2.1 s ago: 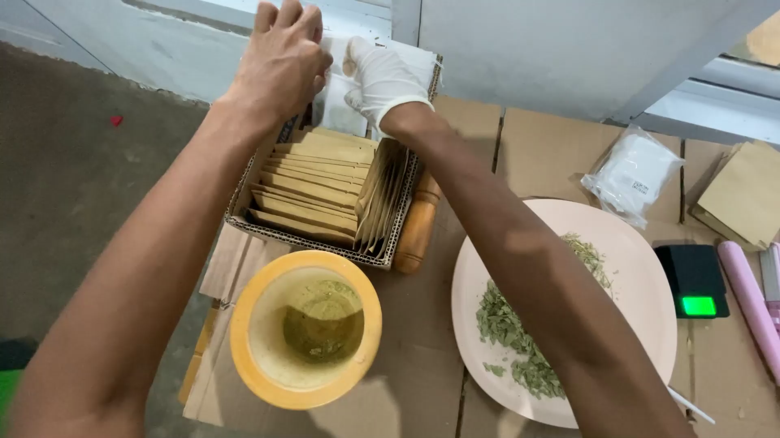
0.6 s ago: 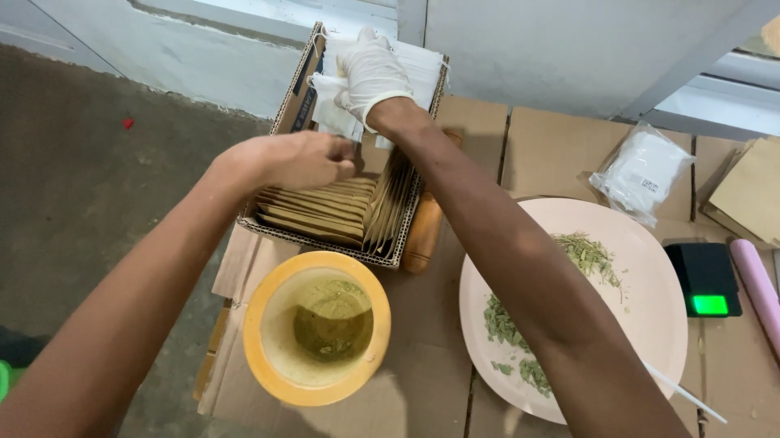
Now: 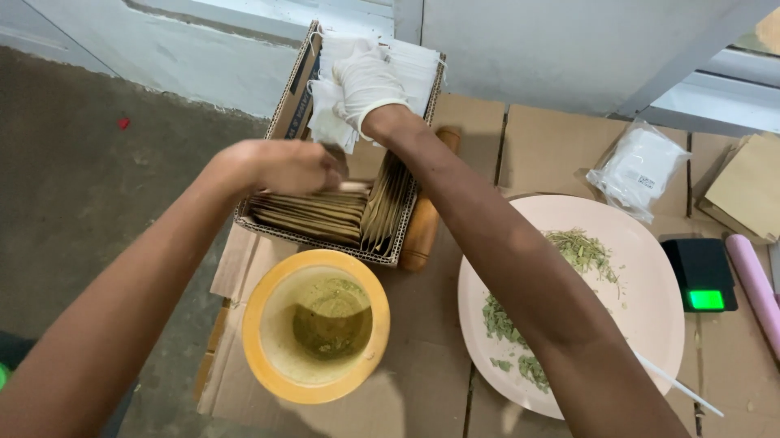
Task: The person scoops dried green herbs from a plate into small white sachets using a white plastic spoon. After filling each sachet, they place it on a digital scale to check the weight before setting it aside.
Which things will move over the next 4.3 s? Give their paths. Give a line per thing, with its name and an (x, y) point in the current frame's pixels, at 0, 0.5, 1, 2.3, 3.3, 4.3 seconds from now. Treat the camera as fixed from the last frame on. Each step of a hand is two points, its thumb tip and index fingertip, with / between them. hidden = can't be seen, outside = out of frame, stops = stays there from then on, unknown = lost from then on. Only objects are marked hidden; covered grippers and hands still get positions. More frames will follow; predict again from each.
stack of brown paper pouches: (311, 212) (316, 206) (316, 205) (317, 203) (314, 199) (327, 208)
left hand: (334, 180)/(337, 191) (344, 164)/(342, 158) (345, 153)/(338, 155) (338, 160)/(344, 143) (334, 150)/(324, 163) (342, 118)/(330, 126)
right hand: (345, 109)/(349, 99) (342, 84)/(358, 71) (340, 81)/(336, 71) (350, 85)/(341, 91) (350, 99)/(348, 79) (422, 69)/(430, 38)

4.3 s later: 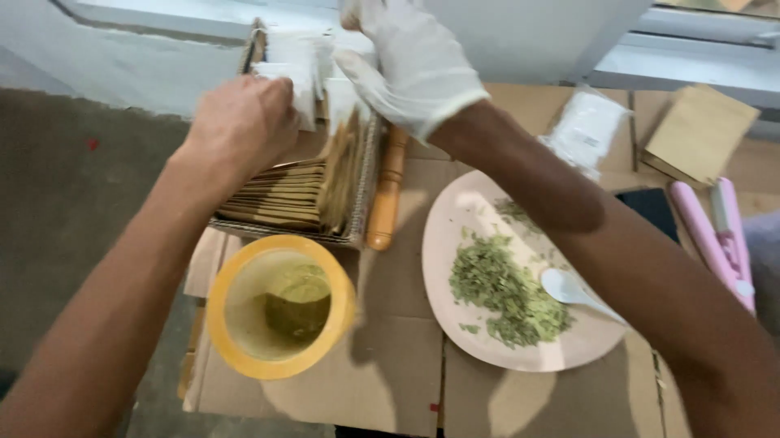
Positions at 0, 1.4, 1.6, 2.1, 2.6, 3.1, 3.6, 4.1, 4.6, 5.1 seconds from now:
white sachet: hidden hidden hidden hidden (600, 146) (610, 149) (608, 198) (553, 260) (540, 255) (540, 266)
plastic pack of white sachets: (585, 131) (607, 123) (610, 132) (601, 128) (595, 124) (612, 132) (610, 148) stops
left hand: (281, 111)/(272, 121) (598, 122)/(592, 134) (604, 129)/(601, 135) (590, 152)/(610, 144) (591, 153)/(618, 148) (588, 142)/(592, 142) (567, 185)/(582, 199) (527, 248)/(512, 228) (557, 276)/(533, 248) (551, 272)/(536, 242)
right hand: (345, 54)/(350, 23) (606, 146)/(605, 148) (606, 144)/(628, 123) (593, 148)/(615, 114) (590, 159)/(603, 147) (633, 161)/(634, 166) (636, 195)/(640, 199) (589, 243)/(602, 225) (523, 282)/(531, 271) (538, 269)/(541, 257)

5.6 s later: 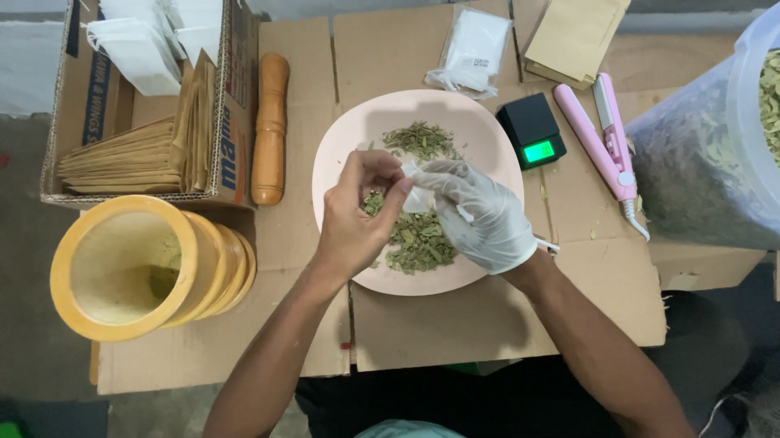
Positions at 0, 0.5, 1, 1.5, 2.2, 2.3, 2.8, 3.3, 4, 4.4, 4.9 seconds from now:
white sachet: (416, 189) (413, 194) (412, 180) (416, 180) (423, 184) (423, 182) (427, 190) (425, 192) (429, 199) (429, 206) (416, 204)
left hand: (407, 180)/(397, 163) (420, 191)/(420, 174) (418, 181)/(422, 168) (425, 191)/(432, 180) (426, 188)/(430, 173) (427, 190)/(429, 174) (430, 193)/(434, 187) (418, 183)/(425, 168) (423, 188)/(429, 184) (450, 234)/(450, 180) (443, 236)/(434, 170)
right hand: (437, 194)/(415, 179) (428, 200)/(424, 184) (420, 205)/(411, 185) (421, 209)/(416, 186) (417, 222)/(414, 193) (415, 217)/(413, 188) (411, 213)/(407, 181) (427, 212)/(410, 190) (404, 236)/(403, 196) (414, 228)/(406, 200) (436, 220)/(422, 210)

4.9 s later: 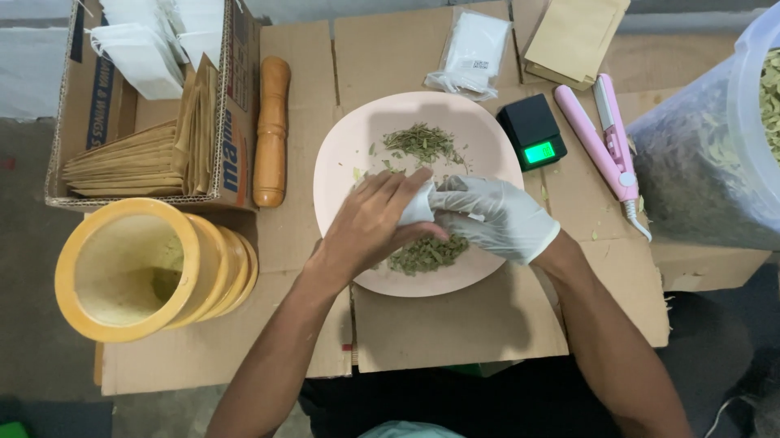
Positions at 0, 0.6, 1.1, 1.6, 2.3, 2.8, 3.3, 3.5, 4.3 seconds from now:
white sachet: (417, 206) (377, 168) (365, 185) (363, 184) (365, 186) (371, 191) (393, 199) (398, 206) (407, 212)
white plastic spoon: hidden (480, 228) (470, 205) (485, 167) (475, 188) (459, 192) (480, 176) (467, 185) (456, 200)
left hand: (444, 238)/(435, 172) (410, 196)/(381, 145) (399, 209)/(372, 162) (396, 202)/(370, 161) (396, 212)/(370, 165) (402, 217)/(379, 169) (422, 231)/(401, 174) (426, 237)/(407, 179) (425, 240)/(413, 187)
right hand: (437, 222)/(422, 212) (483, 237)/(498, 210) (469, 213)/(462, 194) (498, 172)/(482, 159) (495, 187)/(482, 183) (474, 178)/(472, 180) (497, 160)/(489, 166) (484, 168)/(476, 174) (447, 202)/(451, 199)

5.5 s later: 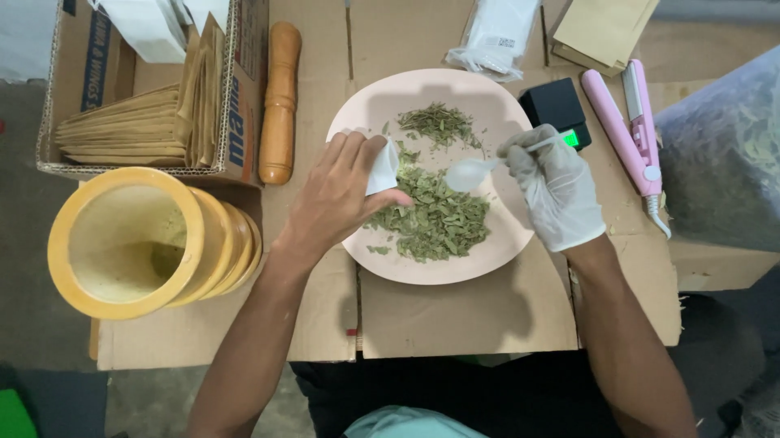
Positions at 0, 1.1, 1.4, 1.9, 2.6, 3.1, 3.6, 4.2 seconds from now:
white sachet: (381, 168) (405, 186) (405, 185) (408, 187) (416, 193) (430, 192) (421, 187) (370, 152)
white plastic spoon: (500, 159) (508, 147) (496, 156) (488, 164) (485, 166) (483, 183) (488, 178) (459, 177)
left hand: (416, 207)/(388, 145) (433, 225)/(410, 164) (433, 221)/(408, 160) (434, 221)/(411, 163) (443, 230)/(432, 162) (442, 217)/(442, 171) (442, 214)/(431, 152) (400, 173)/(374, 124)
right hand: (510, 147)/(507, 148) (536, 136)/(519, 131) (515, 143)/(504, 140) (499, 156)/(490, 152) (500, 156)/(493, 152) (473, 180)/(463, 179) (496, 174)/(482, 171) (462, 188)/(450, 179)

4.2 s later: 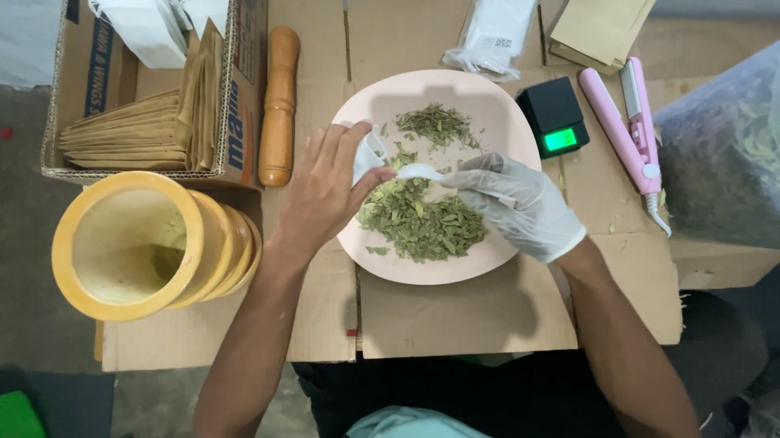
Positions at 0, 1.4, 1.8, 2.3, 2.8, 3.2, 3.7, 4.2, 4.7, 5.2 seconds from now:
white sachet: (368, 156) (390, 170) (390, 171) (390, 172) (388, 171) (387, 170) (406, 185) (415, 188) (383, 166) (379, 165)
white plastic spoon: (457, 180) (477, 179) (490, 169) (468, 179) (463, 185) (470, 173) (485, 161) (480, 188) (504, 163) (453, 197)
left hand: (398, 176)/(372, 127) (416, 196)/(398, 144) (415, 197)/(398, 143) (415, 196)/(399, 145) (417, 194)/(395, 144) (414, 192)/(394, 145) (428, 211)/(416, 160) (437, 220)/(424, 161) (413, 193)/(390, 142) (406, 184)/(384, 137)
right hand: (459, 191)/(448, 181) (483, 166)/(478, 180) (503, 153)/(496, 154) (478, 168)/(471, 168) (465, 174)/(460, 181) (478, 166)/(471, 169) (502, 151)/(495, 147) (475, 187)/(474, 173) (523, 153)/(513, 149) (462, 202)/(456, 199)

